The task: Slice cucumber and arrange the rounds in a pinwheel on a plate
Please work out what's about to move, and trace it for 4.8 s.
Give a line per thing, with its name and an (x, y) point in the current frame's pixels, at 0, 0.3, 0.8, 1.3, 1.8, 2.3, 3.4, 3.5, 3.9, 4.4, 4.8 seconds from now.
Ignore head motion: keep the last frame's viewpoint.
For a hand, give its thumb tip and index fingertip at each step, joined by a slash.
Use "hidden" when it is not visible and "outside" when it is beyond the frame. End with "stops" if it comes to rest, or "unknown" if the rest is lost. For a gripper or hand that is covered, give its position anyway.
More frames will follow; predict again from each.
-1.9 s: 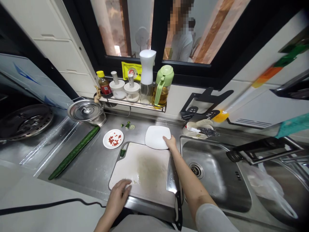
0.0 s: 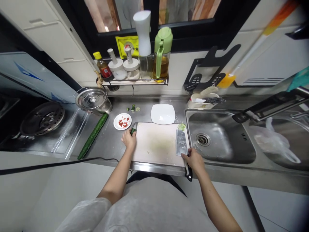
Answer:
black-handled cleaver: (182, 150) (183, 151) (174, 146) (162, 151) (158, 150) (157, 149) (154, 146) (153, 146) (153, 145) stops
short cucumber piece: (133, 131) (144, 141) (150, 146) stops
left hand: (135, 132)/(132, 129) (144, 143)/(143, 138) (151, 148)/(151, 145) stops
right hand: (183, 154)/(188, 151) (184, 154)/(186, 153) (178, 152)/(177, 151) (167, 156)/(166, 156) (166, 158)/(163, 157) (165, 157)/(162, 156) (162, 154)/(159, 154) (162, 154)/(158, 153) (161, 153)/(158, 152) (159, 152)/(157, 151) (158, 149)/(156, 150)

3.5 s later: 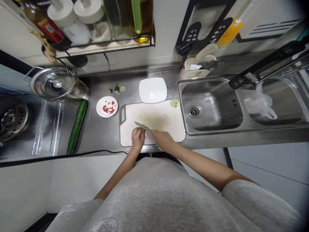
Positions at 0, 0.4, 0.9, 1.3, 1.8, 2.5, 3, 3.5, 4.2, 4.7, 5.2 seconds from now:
black-handled cleaver: (147, 128) (146, 127) (145, 126) (144, 126) (149, 124) (165, 127) (168, 122) (166, 122) (155, 131) (152, 132) (151, 131)
thin cucumber round: hidden hidden hidden hidden hidden (152, 122) (138, 112) stops
left hand: (143, 130)/(145, 130) (143, 130)/(145, 130) (143, 130)/(145, 130) (143, 130)/(145, 129) (143, 130)/(144, 127) (150, 120)/(150, 120) (135, 112)/(136, 110) (134, 111)/(135, 110) (143, 130)/(144, 127) (143, 130)/(145, 129) (144, 130)/(145, 130)
right hand: (157, 135)/(153, 134) (155, 134)/(153, 134) (154, 133)/(151, 132) (152, 131)/(150, 131) (156, 129)/(153, 128) (166, 129)/(162, 125) (174, 127)/(172, 123) (172, 127)/(171, 126) (161, 135)/(160, 134) (162, 137)/(160, 136) (160, 136)/(158, 136)

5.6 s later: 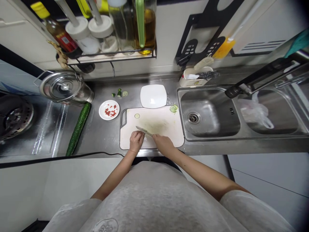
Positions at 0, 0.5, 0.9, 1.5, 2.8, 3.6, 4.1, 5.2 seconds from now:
black-handled cleaver: (148, 133) (147, 132) (145, 131) (144, 130) (160, 132) (166, 133) (166, 131) (152, 136)
thin cucumber round: hidden hidden hidden hidden (152, 128) (139, 116) stops
left hand: (143, 134)/(144, 135) (143, 134)/(144, 133) (143, 134)/(144, 133) (142, 133)/(143, 132) (150, 127)/(149, 123) (137, 116)/(138, 115) (138, 115)/(138, 115) (141, 133)/(143, 132)
right hand: (157, 140)/(155, 140) (157, 138)/(154, 138) (155, 136)/(152, 136) (153, 134)/(151, 135) (160, 134)/(160, 131) (174, 139)/(172, 136) (172, 137)/(171, 134) (158, 140)/(158, 141)

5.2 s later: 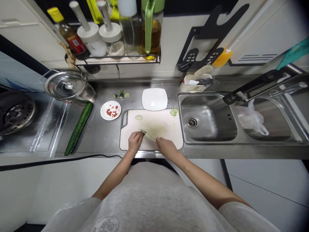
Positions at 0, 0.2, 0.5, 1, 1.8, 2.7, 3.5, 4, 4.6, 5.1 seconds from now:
black-handled cleaver: (152, 138) (151, 137) (151, 136) (150, 135) (149, 135) (146, 132) (144, 130) (144, 131) (156, 129) (162, 132)
left hand: (142, 135)/(144, 133) (142, 135)/(144, 134) (143, 135)/(144, 134) (142, 134)/(143, 135) (142, 134)/(143, 135) (142, 134)/(144, 134) (142, 134)/(143, 134) (142, 134)/(144, 134) (134, 131)/(133, 129) (151, 130)/(151, 128)
right hand: (158, 142)/(158, 143) (160, 142)/(158, 142) (161, 142)/(158, 142) (160, 142)/(157, 142) (158, 141)/(155, 141) (154, 138)/(152, 138) (152, 135)/(150, 136) (151, 136)/(150, 136) (160, 131)/(157, 127) (163, 133)/(158, 129)

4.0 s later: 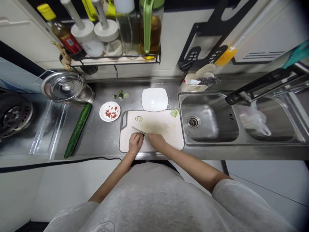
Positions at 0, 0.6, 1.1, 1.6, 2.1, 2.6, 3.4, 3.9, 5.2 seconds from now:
black-handled cleaver: (144, 133) (156, 131) (162, 134) (166, 138) (167, 137) (168, 129) (153, 136) (150, 138) (147, 135)
thin cucumber round: hidden (150, 128) (151, 133) (142, 121) (143, 119) stops
left hand: (142, 136)/(143, 136) (134, 133)/(133, 131) (151, 132)/(151, 130) (139, 121)/(141, 120) (140, 119)/(141, 118) (134, 127)/(135, 126) (142, 137)/(144, 134) stops
right hand: (151, 137)/(150, 138) (161, 133)/(157, 129) (163, 135)/(158, 130) (175, 141)/(169, 135) (175, 140)/(170, 135) (171, 135)/(170, 137) (159, 141)/(159, 141) (159, 143)/(157, 143) (156, 141)/(153, 141)

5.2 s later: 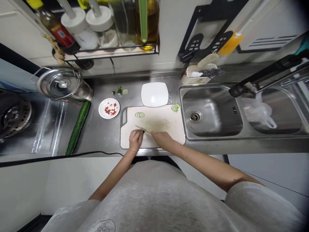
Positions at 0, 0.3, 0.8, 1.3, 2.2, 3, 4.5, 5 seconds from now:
black-handled cleaver: (147, 131) (146, 130) (145, 129) (144, 128) (161, 128) (171, 133) (165, 129) (154, 136)
thin cucumber round: hidden hidden hidden hidden (152, 125) (144, 116) stops
left hand: (142, 133)/(144, 132) (142, 133)/(144, 132) (142, 133)/(144, 131) (141, 133)/(143, 131) (147, 124)/(147, 120) (143, 116)/(143, 114) (144, 134)/(143, 130) (143, 134)/(145, 130)
right hand: (157, 137)/(154, 137) (155, 136)/(153, 136) (153, 134)/(151, 134) (151, 132)/(149, 133) (165, 129)/(161, 125) (179, 137)/(175, 132) (167, 132)/(167, 136) (159, 139)/(159, 140)

